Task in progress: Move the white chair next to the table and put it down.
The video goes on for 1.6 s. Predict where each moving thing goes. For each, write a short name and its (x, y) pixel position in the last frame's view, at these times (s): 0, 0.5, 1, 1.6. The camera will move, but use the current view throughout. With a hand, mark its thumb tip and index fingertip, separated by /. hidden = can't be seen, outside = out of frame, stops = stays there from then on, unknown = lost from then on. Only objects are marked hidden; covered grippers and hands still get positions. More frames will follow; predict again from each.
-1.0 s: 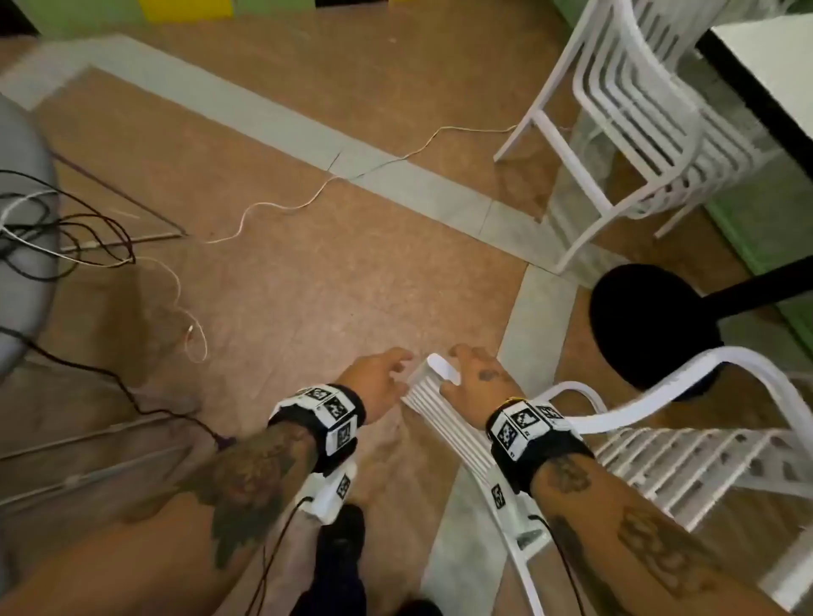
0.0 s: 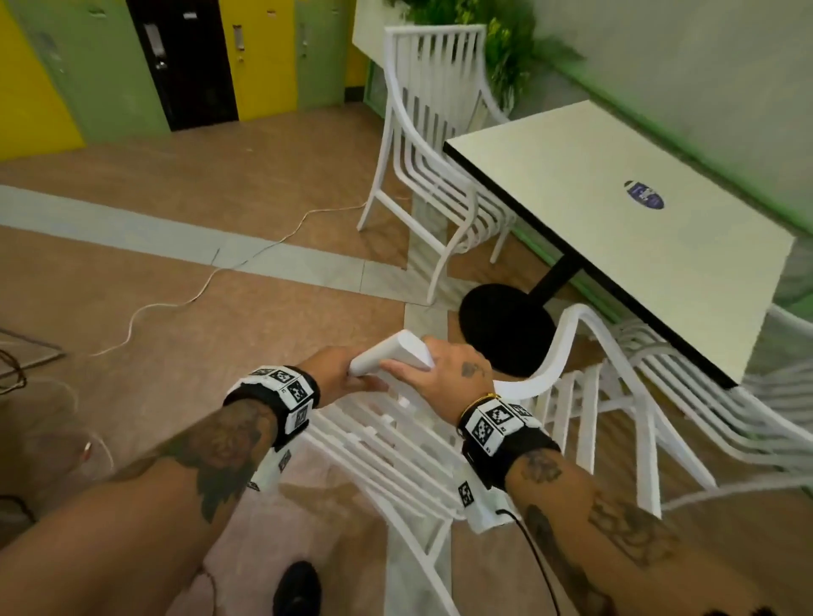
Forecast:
white slatted chair: (508, 438) outside outside (576, 564)
left hand: (390, 388)/(383, 372) outside/(606, 538) outside/(629, 603) (527, 611)/(528, 563)
right hand: (382, 362)/(422, 372) outside outside outside

